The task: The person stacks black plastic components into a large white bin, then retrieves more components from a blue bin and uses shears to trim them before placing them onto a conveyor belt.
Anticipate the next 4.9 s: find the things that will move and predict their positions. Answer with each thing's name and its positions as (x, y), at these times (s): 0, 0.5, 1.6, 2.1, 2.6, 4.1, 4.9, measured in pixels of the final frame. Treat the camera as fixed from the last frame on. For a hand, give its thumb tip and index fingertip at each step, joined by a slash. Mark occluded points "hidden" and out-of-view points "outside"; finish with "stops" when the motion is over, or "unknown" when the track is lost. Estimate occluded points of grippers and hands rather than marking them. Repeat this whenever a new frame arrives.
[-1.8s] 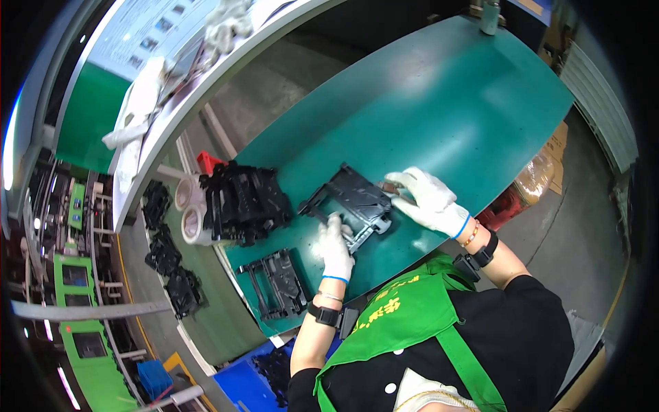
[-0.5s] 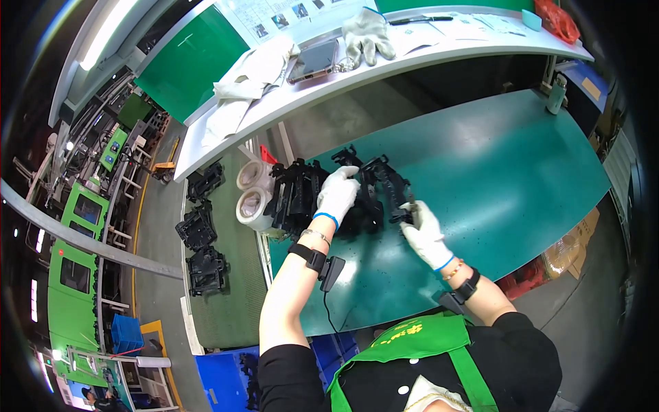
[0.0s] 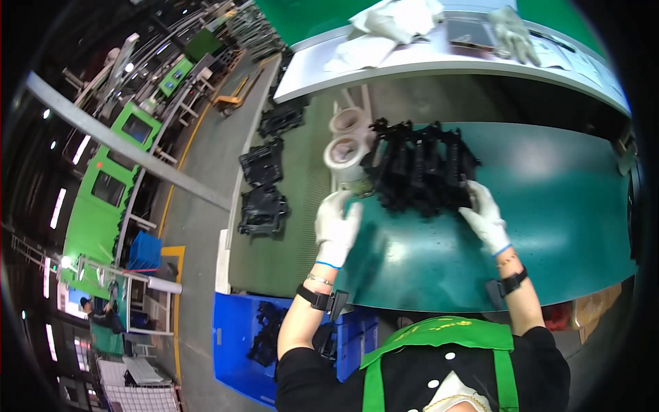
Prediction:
small metal shears: (470, 193) (491, 224) (392, 247) (527, 240) hidden (437, 231) (462, 262)
black plastic frame component: (264, 209) (264, 213) (292, 275) (500, 263) (536, 232) stops
black plastic frame component: hidden (268, 223) (335, 261) (391, 274) (405, 262) (396, 241) (405, 260)
left hand: (351, 206)/(343, 196) (276, 226)/(268, 232) (301, 291)/(305, 279) (377, 289)/(379, 273) (392, 265)/(387, 256) (411, 262)/(405, 246) (442, 276)/(438, 246)
right hand: (464, 211)/(469, 183) (482, 239)/(491, 212) (389, 268)/(389, 237) (518, 257)/(512, 232) (515, 249)/(511, 231) (443, 241)/(447, 224) (455, 262)/(451, 269)

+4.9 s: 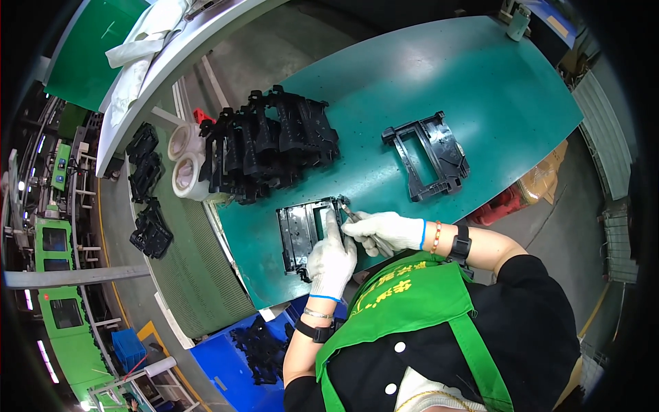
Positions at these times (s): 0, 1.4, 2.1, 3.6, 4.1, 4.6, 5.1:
small metal shears: (356, 220) (370, 122) (332, 203) (288, 236) (302, 228) (362, 166) (391, 173)
black plastic frame component: (426, 157) (336, 113) stops
black plastic frame component: (311, 236) (303, 126) stops
black plastic frame component: (151, 230) (151, 230) (151, 230) (161, 274) (255, 316) (326, 238) (356, 215)
black plastic frame component: hidden hidden (154, 245) (164, 287) (259, 347) (337, 324) (265, 287)
left hand: (348, 240)/(327, 213) (309, 111)/(302, 101) (179, 248)/(170, 247) (180, 255)/(178, 262) (264, 287)/(264, 297) (336, 225)/(327, 240) (262, 235)/(261, 239)
right hand: (346, 225)/(349, 231) (365, 142)/(359, 117) (338, 195)/(318, 178) (298, 235)/(285, 234) (309, 246)/(287, 229) (363, 183)/(352, 160) (383, 184)/(385, 184)

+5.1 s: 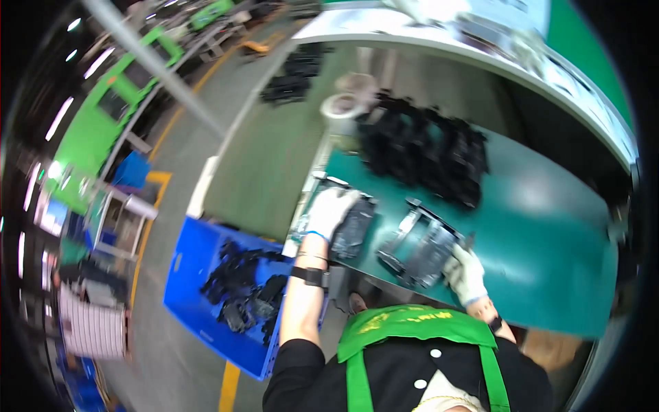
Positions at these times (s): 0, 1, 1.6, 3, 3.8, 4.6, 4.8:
small metal shears: (468, 244) (466, 240) (454, 224) (431, 226) hidden (497, 295) (524, 293)
black plastic frame component: (422, 247) (414, 255) (415, 259) (373, 214) (429, 249) (497, 253) (525, 256)
black plastic frame component: (342, 218) (398, 203) (398, 203) (398, 203) (398, 203) (401, 220) (497, 239)
left hand: (360, 193)/(351, 196) (393, 236)/(408, 219) (395, 241)/(418, 228) (346, 226)/(358, 229) (405, 251)/(405, 256) (354, 223)/(356, 189) (433, 251)/(454, 214)
right hand: (458, 246)/(458, 247) (472, 259)/(467, 237) (469, 234)/(452, 222) (425, 232)/(433, 209) (428, 291)/(424, 275) (482, 301)/(489, 285) (505, 291)/(517, 280)

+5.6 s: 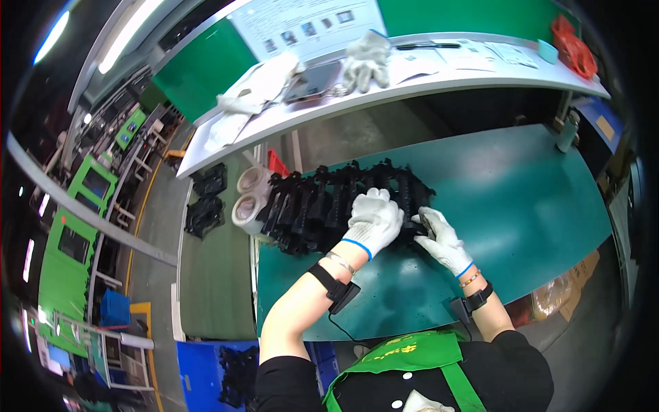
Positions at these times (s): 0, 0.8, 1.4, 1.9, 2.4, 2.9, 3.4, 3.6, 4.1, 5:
small metal shears: (426, 225) (338, 312) (345, 328) (334, 327) (321, 300) (318, 299) (334, 280) (334, 319) (325, 318) (347, 285)
left hand: (395, 213)/(385, 205) (336, 308)/(355, 297) (324, 314)/(339, 302) (299, 314)/(311, 303) (345, 305)/(361, 304) (311, 317)/(343, 302) (312, 313)/(337, 295) (344, 304)/(366, 299) (344, 315)/(355, 321) outside
right hand: (418, 237)/(420, 211) (350, 327)/(344, 330) (351, 328)/(336, 337) (347, 330)/(339, 339) (344, 321)/(328, 324) (333, 309)/(321, 314) (340, 300)/(327, 294) (346, 329)/(335, 330) (341, 326)/(329, 332) (356, 294)/(343, 294)

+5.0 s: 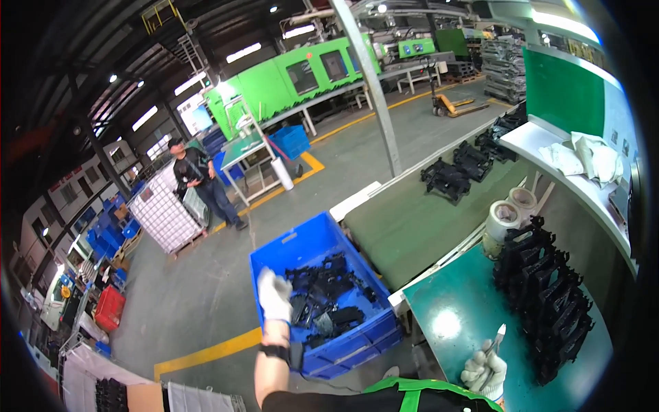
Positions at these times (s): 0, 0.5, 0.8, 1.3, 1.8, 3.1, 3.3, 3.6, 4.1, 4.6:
small metal shears: (496, 342) (475, 343) (471, 350) (471, 348) (469, 352) (467, 353) (460, 354) (451, 340) (446, 291) (458, 296)
left hand: (267, 270)/(269, 274) (354, 285)/(353, 284) (401, 362)/(399, 363) (399, 372)/(393, 375) (399, 366)/(396, 372) (400, 371)/(394, 376) (394, 373)/(389, 375) (384, 377)/(381, 376) (386, 386)/(382, 387) (358, 373)/(359, 375)
right hand: (491, 354)/(487, 343) (475, 353)/(469, 342) (469, 355)/(461, 350) (466, 354)/(462, 349) (465, 355)/(463, 351) (461, 361)/(458, 359) (454, 355)/(449, 359) (441, 354)/(445, 341) (454, 303)/(452, 294) (464, 303)/(461, 290)

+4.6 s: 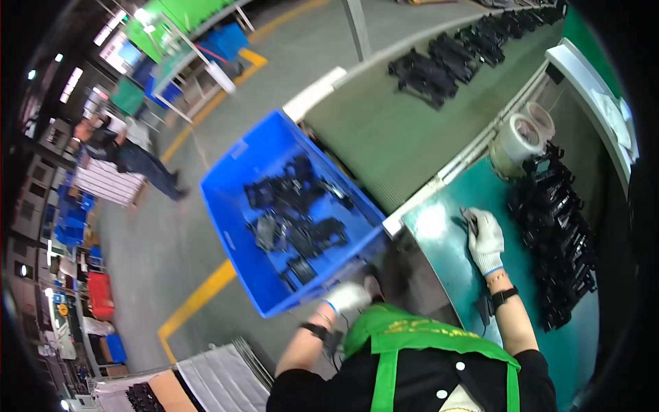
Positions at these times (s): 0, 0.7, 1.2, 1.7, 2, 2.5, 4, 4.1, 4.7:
small metal shears: (470, 220) (496, 242) (512, 252) (508, 252) (493, 242) (476, 217) hidden hidden hidden
black plastic frame component: (332, 194) (332, 194) (340, 200) (337, 231) (330, 226) (393, 211) (545, 375) (544, 377) (544, 390)
black plastic frame component: hidden (336, 239) (336, 239) (353, 254) (335, 244) (384, 231) (454, 234) (444, 223) (463, 227)
left hand: (363, 303)/(364, 304) (343, 206)/(329, 199) (342, 221)/(344, 220) (349, 253)/(343, 246) (335, 243)/(333, 240) (351, 228)/(349, 211) (448, 219)/(451, 211) (435, 208)/(436, 198) (463, 215)/(472, 190)
right hand: (476, 229)/(474, 214) (499, 245)/(493, 229) (511, 254)/(508, 243) (510, 254)/(508, 243) (493, 245)/(490, 231) (473, 221)/(477, 206) (493, 393)/(505, 377) (489, 390)/(502, 376) (490, 401)/(506, 395)

